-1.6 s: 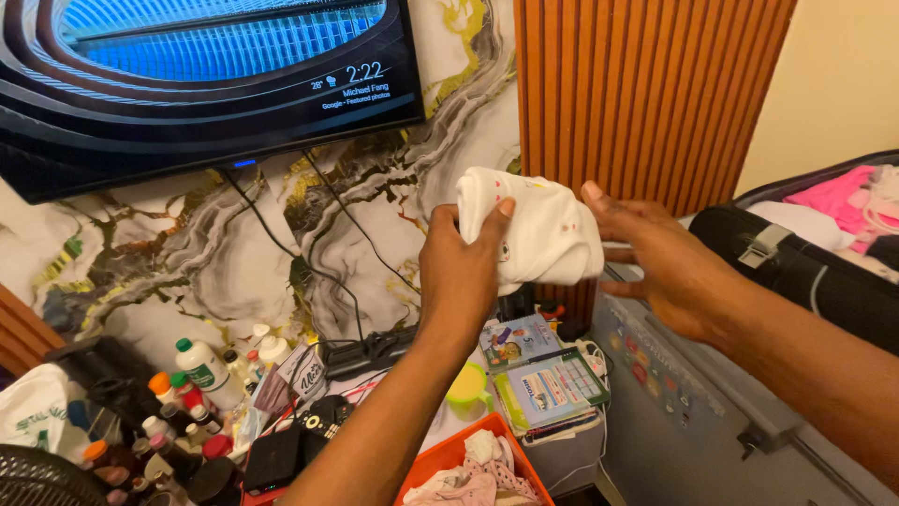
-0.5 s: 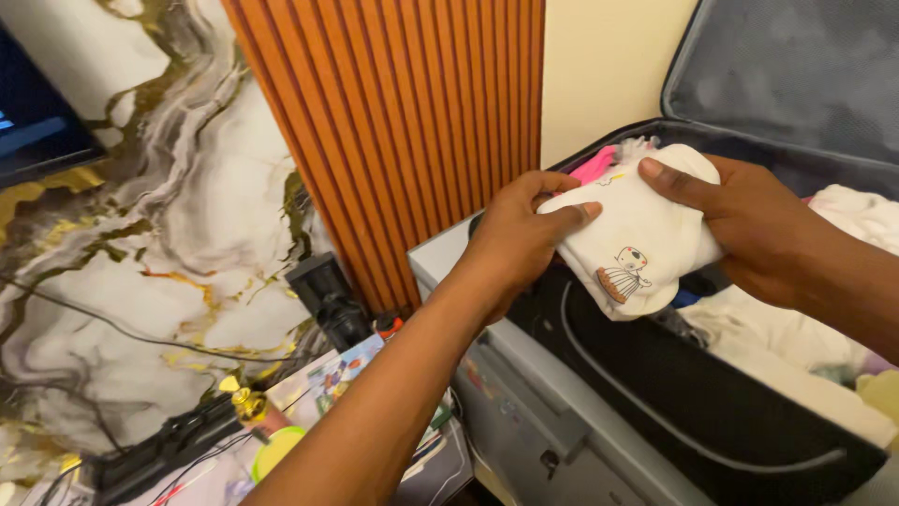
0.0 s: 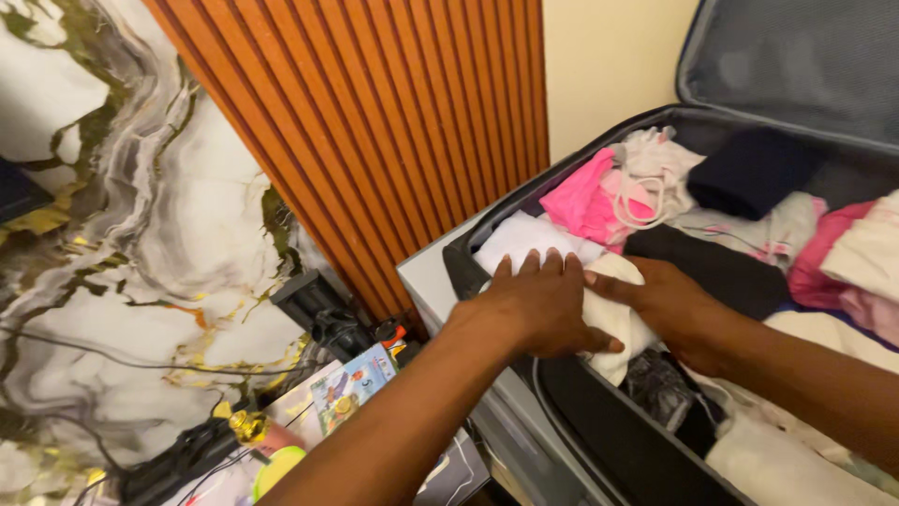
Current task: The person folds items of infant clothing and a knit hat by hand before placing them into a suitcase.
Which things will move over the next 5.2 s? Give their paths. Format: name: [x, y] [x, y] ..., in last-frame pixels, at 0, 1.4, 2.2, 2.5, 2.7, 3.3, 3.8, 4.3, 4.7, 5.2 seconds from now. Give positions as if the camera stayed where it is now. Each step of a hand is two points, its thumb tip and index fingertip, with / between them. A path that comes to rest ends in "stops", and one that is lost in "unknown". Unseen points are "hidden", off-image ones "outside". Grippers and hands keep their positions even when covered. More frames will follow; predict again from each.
left hand: [618, 354]/[571, 259] [384, 484]/[341, 432] outside outside outside outside outside outside outside unknown
right hand: [595, 278]/[586, 285] [459, 342]/[460, 286] outside outside outside outside outside outside unknown

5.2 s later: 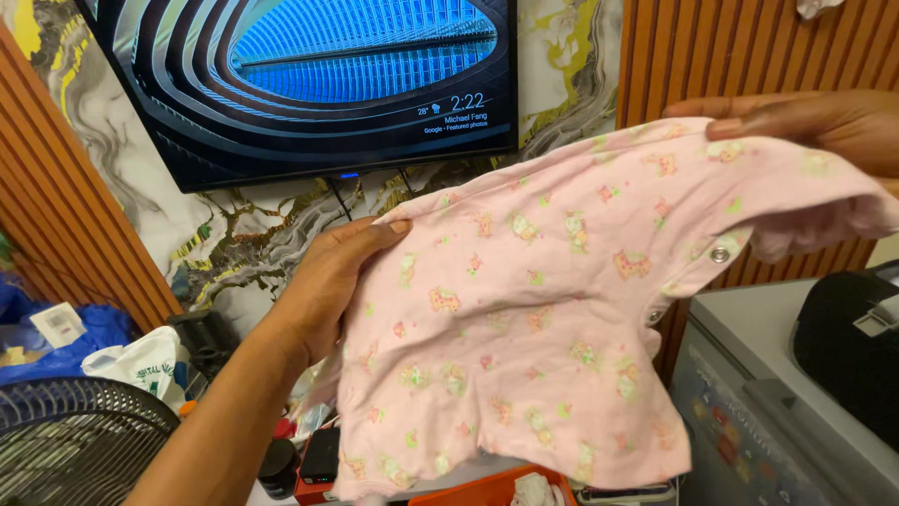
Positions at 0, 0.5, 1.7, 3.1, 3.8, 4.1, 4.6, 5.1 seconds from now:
pink patterned baby romper with snaps: [541, 302] [637, 382] [548, 339] [452, 357] [444, 375] [463, 362] [442, 351] [468, 352]
left hand: [389, 235]/[409, 245] [601, 260]/[579, 236] [510, 205]/[497, 231] [377, 318]/[393, 311] [381, 290]/[401, 295] [401, 267]/[414, 273] [367, 252]/[390, 253] [436, 290]/[440, 269]
right hand: [675, 133]/[646, 141] [627, 129]/[595, 136] [541, 198]/[535, 196] [446, 295]/[431, 274] [428, 297]/[421, 275] [435, 281]/[436, 268] [440, 288]/[421, 262] [479, 206]/[463, 210]

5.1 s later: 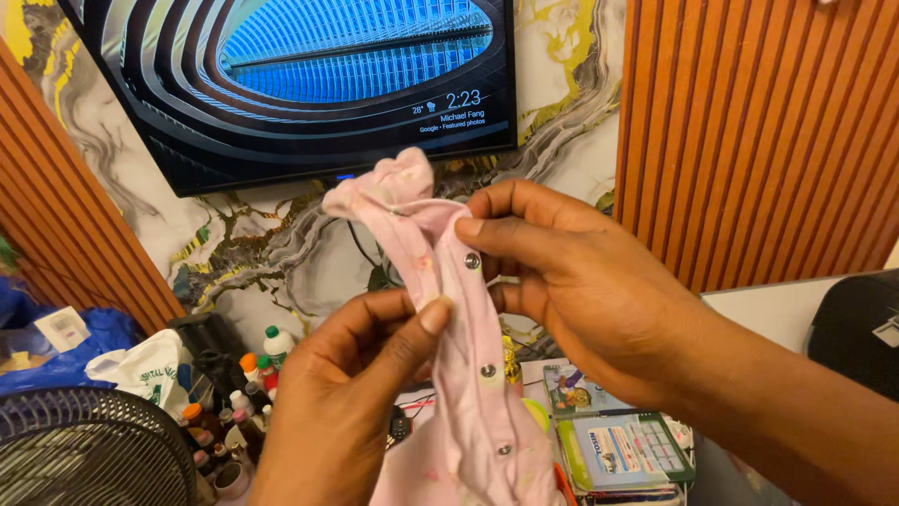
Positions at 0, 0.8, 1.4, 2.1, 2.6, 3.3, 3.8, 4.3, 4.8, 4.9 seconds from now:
pink patterned baby romper with snaps: [466, 379] [444, 401] [459, 396] [386, 420] [383, 429] [400, 397] [420, 419] [422, 416] [438, 427] [457, 434]
left hand: [432, 315]/[437, 289] [398, 268]/[401, 293] [353, 240]/[383, 237] [256, 294]/[275, 279] [281, 297]/[293, 288] [297, 274]/[312, 264] [375, 352]/[349, 334] [384, 357]/[377, 332] [383, 374]/[387, 349] [412, 380]/[414, 357]
right hand: [478, 225]/[461, 228] [439, 292]/[426, 277] [445, 256]/[428, 242] [347, 302]/[342, 270] [346, 325]/[355, 295] [401, 309]/[387, 317] [425, 338]/[420, 331] [453, 333]/[459, 344] [459, 344]/[452, 342] [457, 346]/[452, 349]

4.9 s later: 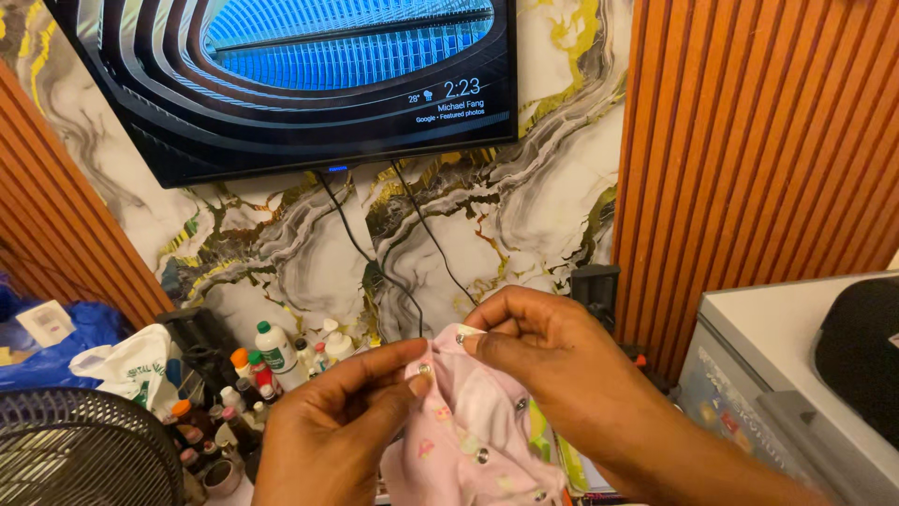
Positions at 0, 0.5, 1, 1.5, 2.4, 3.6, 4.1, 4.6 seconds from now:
pink patterned baby romper with snaps: [464, 436] [475, 423] [493, 404] [495, 424] [522, 316] [512, 407] [497, 399] [518, 396]
left hand: [416, 379]/[417, 355] [442, 338]/[445, 311] [458, 292]/[441, 257] [451, 280]/[431, 268] [438, 346]/[417, 330] [466, 267]/[460, 262] [465, 256]/[455, 239] [474, 263]/[456, 249]
right hand: [464, 345]/[458, 348] [483, 340]/[469, 322] [487, 318]/[484, 286] [478, 323]/[470, 302] [575, 178]/[561, 143] [493, 283]/[490, 267] [510, 261]/[493, 253] [497, 295]/[511, 272]

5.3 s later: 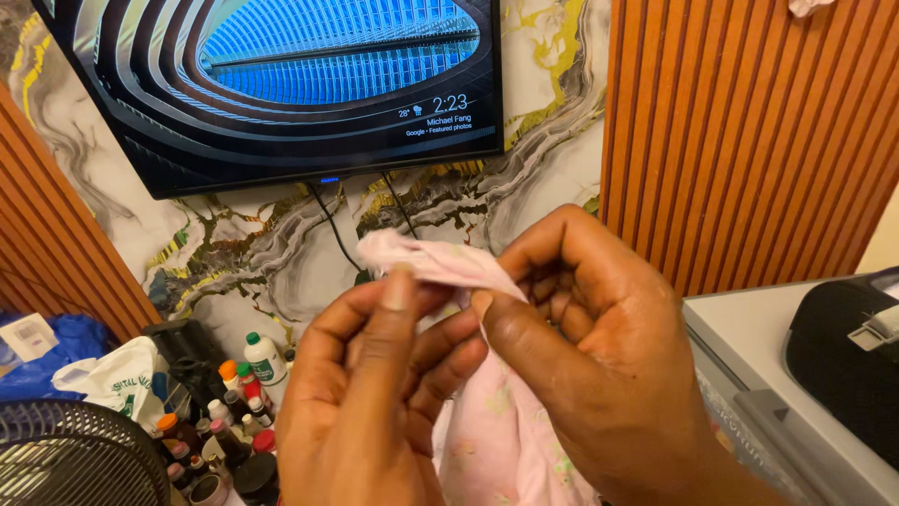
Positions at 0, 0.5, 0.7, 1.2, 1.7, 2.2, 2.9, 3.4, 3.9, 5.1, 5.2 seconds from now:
pink patterned baby romper with snaps: [503, 415] [486, 401] [481, 402] [523, 394] [513, 393] [502, 379] [563, 374] [574, 373] [588, 355] [532, 394] [520, 387]
left hand: [409, 294]/[411, 287] [444, 297]/[451, 262] [456, 277]/[458, 272] [466, 272]/[460, 273] [471, 270]/[475, 267] [482, 231]/[488, 229] [505, 218]/[512, 217] [527, 231]/[520, 191] [553, 296]/[499, 264] [524, 332]/[518, 321] [515, 315]/[500, 313]
right hand: [494, 311]/[498, 287] [510, 278]/[490, 297] [510, 308]/[489, 323] [517, 265]/[515, 258] [521, 287]/[510, 274] [545, 248]/[506, 249] [556, 260]/[551, 238] [573, 229]/[548, 227] [605, 197]/[567, 198] [559, 303]/[537, 267] [562, 264]/[579, 228]

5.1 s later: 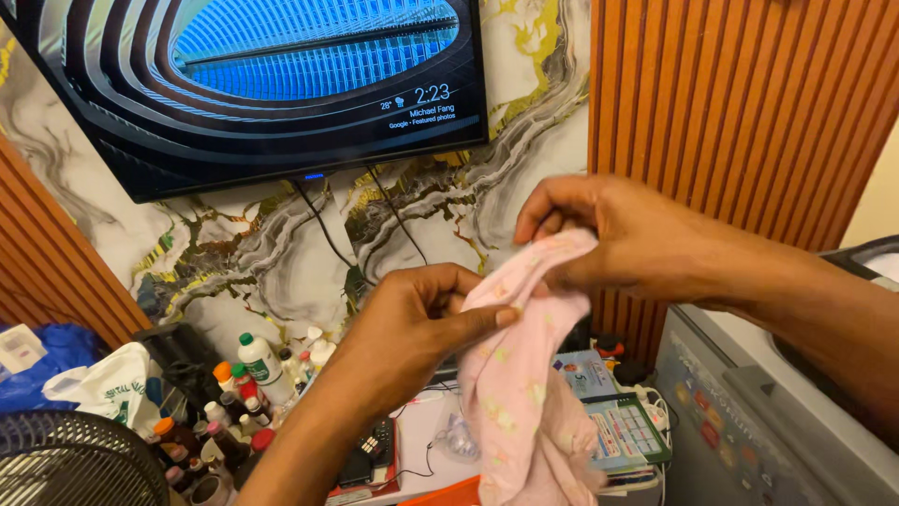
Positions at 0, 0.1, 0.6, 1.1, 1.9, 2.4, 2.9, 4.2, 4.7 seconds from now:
pink patterned baby romper with snaps: [523, 379] [512, 373] [497, 369] [524, 378] [422, 215] [509, 342] [499, 356] [521, 376] [532, 357]
left hand: [513, 318]/[508, 306] [504, 300]/[490, 299] [483, 258]/[500, 258] [474, 228]/[494, 243] [256, 166]/[323, 117] [495, 329]/[472, 289] [421, 277]/[448, 240] [449, 250]/[419, 141] [392, 193]/[455, 256]
right hand: [549, 287]/[527, 251] [553, 246]/[569, 209] [532, 235]/[525, 244] [488, 291]/[473, 281] [472, 334]/[406, 391] [491, 283]/[469, 254] [575, 243]/[558, 213] [553, 243]/[518, 225] [537, 217]/[516, 201]

